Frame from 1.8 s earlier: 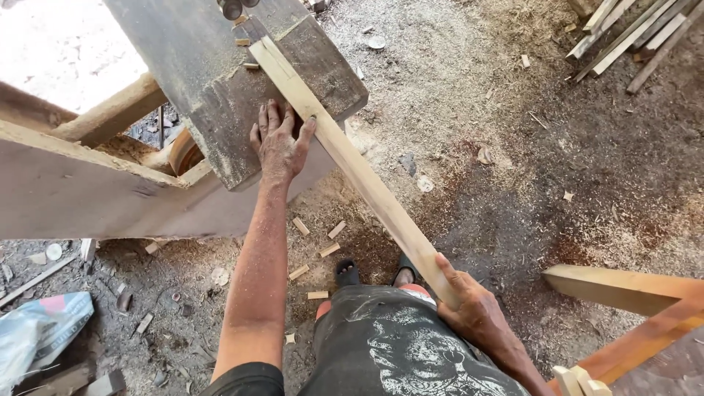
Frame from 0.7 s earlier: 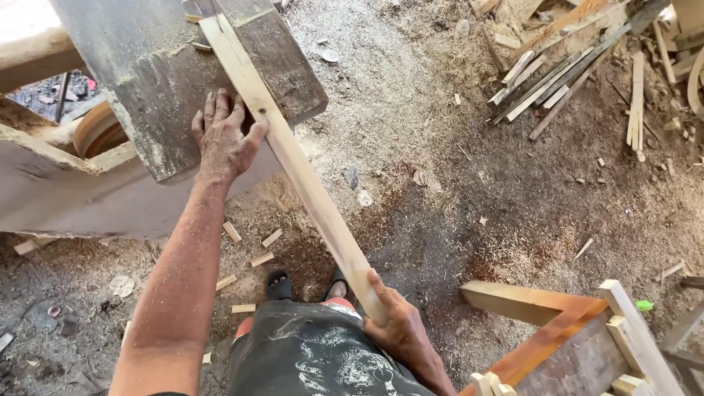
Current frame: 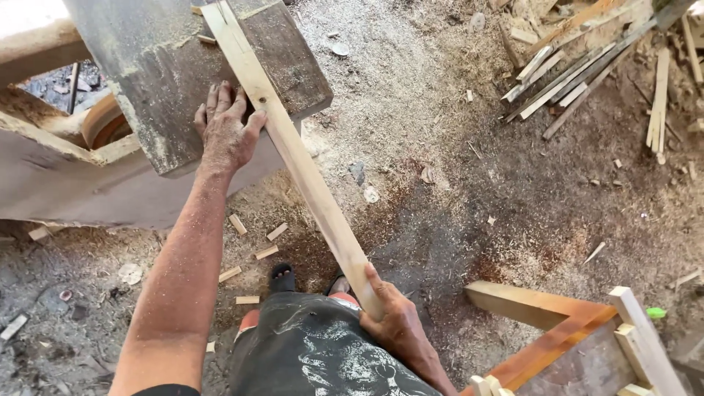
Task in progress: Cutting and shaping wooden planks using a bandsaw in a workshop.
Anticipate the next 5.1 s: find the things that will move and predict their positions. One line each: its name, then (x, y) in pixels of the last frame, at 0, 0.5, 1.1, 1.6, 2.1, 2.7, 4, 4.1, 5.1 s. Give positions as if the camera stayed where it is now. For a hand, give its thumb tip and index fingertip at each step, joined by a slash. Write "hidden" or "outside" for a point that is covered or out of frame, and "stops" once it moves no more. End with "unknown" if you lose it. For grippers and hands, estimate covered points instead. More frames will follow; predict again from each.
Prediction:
long pale wooden plank: (313, 189) (316, 187) (316, 182) (312, 179) (311, 174) (311, 175) (323, 191) (333, 201) (415, 76)
left hand: (260, 114)/(239, 88) (263, 113)/(244, 90) (261, 109)/(243, 90) (258, 109)/(241, 90) (258, 108)/(244, 93) (253, 108)/(244, 94) (272, 137)/(261, 121) (280, 156)/(271, 139) (222, 104)/(173, 76)
right hand: (363, 312)/(371, 260) (369, 305)/(376, 256) (361, 298)/(374, 252) (353, 296)/(369, 247) (359, 289)/(371, 243) (359, 287)/(365, 238) (383, 308)/(386, 258) (398, 325)/(406, 272) (475, 81)/(476, 58)

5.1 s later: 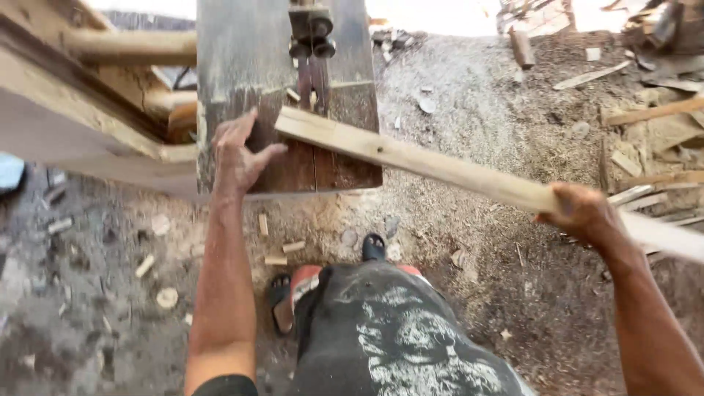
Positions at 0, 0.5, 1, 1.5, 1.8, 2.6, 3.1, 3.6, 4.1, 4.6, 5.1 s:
long pale wooden plank: (479, 179) (463, 111) (459, 106) (457, 101) (456, 99) (444, 87) (446, 87) (463, 121) (471, 220) (457, 218) (506, 207)
short rectangular wood offcut: hidden hidden hidden hidden hidden hidden hidden hidden (263, 190) (263, 190) (236, 268)
left hand: (282, 147)/(252, 108) (288, 120)/(271, 92) (288, 124)/(267, 93) (287, 122)/(265, 91) (289, 120)/(267, 89) (287, 117)/(264, 88) (288, 115)/(265, 87) (286, 151)/(264, 127) (175, 249)/(171, 251) (219, 217)/(237, 210) (241, 247)/(223, 248)
right hand: (537, 214)/(548, 190) (523, 138)/(520, 106) (521, 126)/(517, 95) (521, 121)/(516, 89) (519, 119)/(515, 86) (517, 107)/(511, 75) (515, 103)/(510, 73) (528, 132)/(519, 107) (551, 237)/(559, 217) (561, 277)/(583, 260) (546, 246)/(573, 233)

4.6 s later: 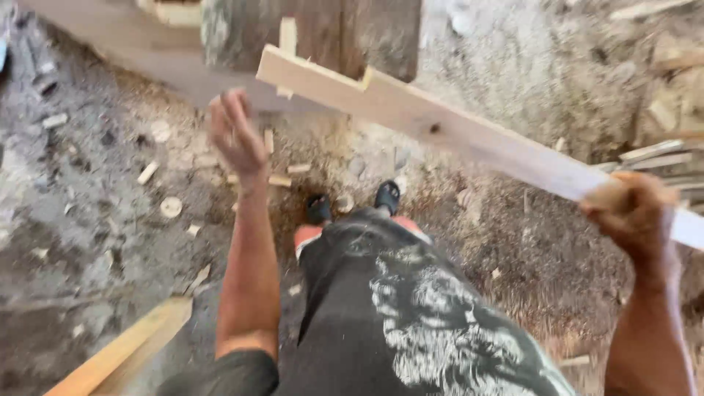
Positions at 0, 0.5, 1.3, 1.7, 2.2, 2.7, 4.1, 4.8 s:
long pale wooden plank: (489, 146) (545, 140) (581, 90) (583, 68) (578, 64) (576, 69) (527, 161) (483, 133)
short rectangular wood offcut: (287, 46) (253, 150) (274, 275) (282, 321) (282, 321) (282, 321) hidden hidden
left hand: (234, 101)/(253, 100) (256, 140)/(237, 136) (458, 44)/outside (457, 35)/outside (456, 35)/outside (454, 36)/outside (425, 64)/(430, 15) (431, 105)/(445, 69)
right hand: (593, 216)/(623, 199) (580, 186)/(613, 175) (601, 126)/(628, 112) (607, 109)/(635, 88) (602, 107)/(630, 87) (599, 113)/(627, 96) (526, 202)/(556, 207) (466, 230)/(482, 234)

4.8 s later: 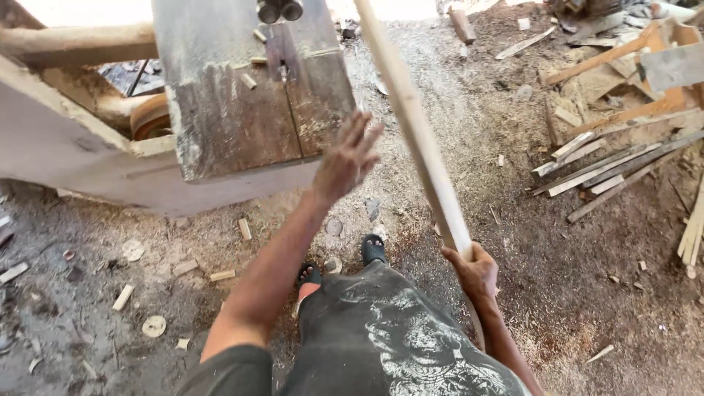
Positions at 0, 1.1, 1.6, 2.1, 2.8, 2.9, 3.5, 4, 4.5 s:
long pale wooden plank: (429, 165) (468, 238) (381, 249) (349, 258) (347, 252) (347, 252) (349, 251) (348, 250) (351, 244)
left hand: (379, 155)/(381, 124) (445, 231)/(406, 214) (330, 174)/(312, 134) (308, 174)/(307, 126) (303, 169)/(308, 124) (301, 168)/(309, 124) (297, 166)/(307, 122) (294, 166)/(306, 119) (297, 168)/(304, 115)
right hand: (445, 251)/(460, 251) (533, 267)/(539, 242) (422, 376)/(439, 338) outside/(390, 361) outside/(390, 357) outside/(390, 355) outside/(392, 351) outside/(392, 346) (380, 390)/(395, 341)

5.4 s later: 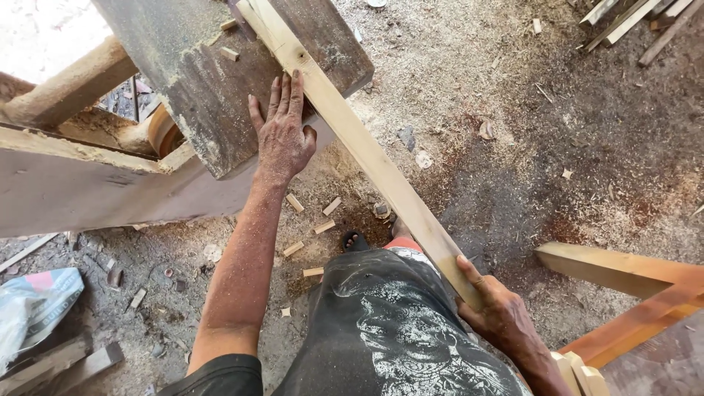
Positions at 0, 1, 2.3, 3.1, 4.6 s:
long pale wooden plank: (387, 179) (381, 178) (374, 171) (373, 167) (372, 164)
right hand: (460, 304)/(462, 255) (451, 298)/(455, 251) (440, 288)/(445, 242) (441, 283)/(444, 234) (430, 272)/(435, 225)

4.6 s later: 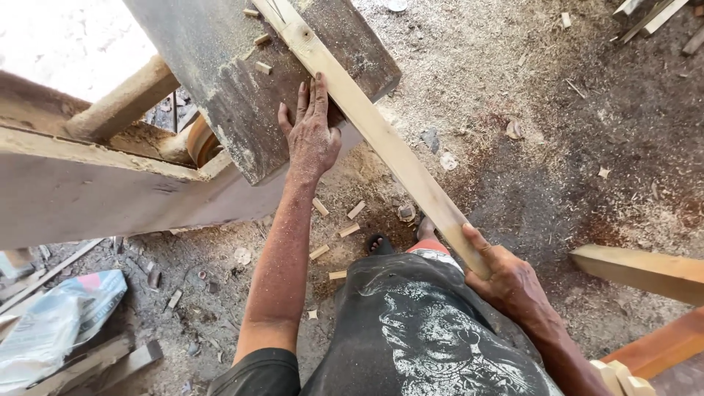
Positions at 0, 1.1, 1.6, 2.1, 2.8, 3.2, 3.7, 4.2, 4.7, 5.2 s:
long pale wooden plank: (405, 165) (469, 222) (503, 111) (468, 15) outside outside outside outside outside outside
left hand: (328, 134)/(315, 74) (427, 178)/(427, 158) (461, 132)/(429, 100) (307, 119)/(253, 107) (294, 87)/(258, 70) (292, 83)/(256, 68) (293, 82)/(256, 68) (296, 85)/(261, 71) (292, 82)/(257, 70) (291, 80)/(255, 69)
right hand: (466, 273)/(470, 225) (564, 350)/(560, 298) (585, 137)/(593, 92) outside outside outside outside outside outside outside

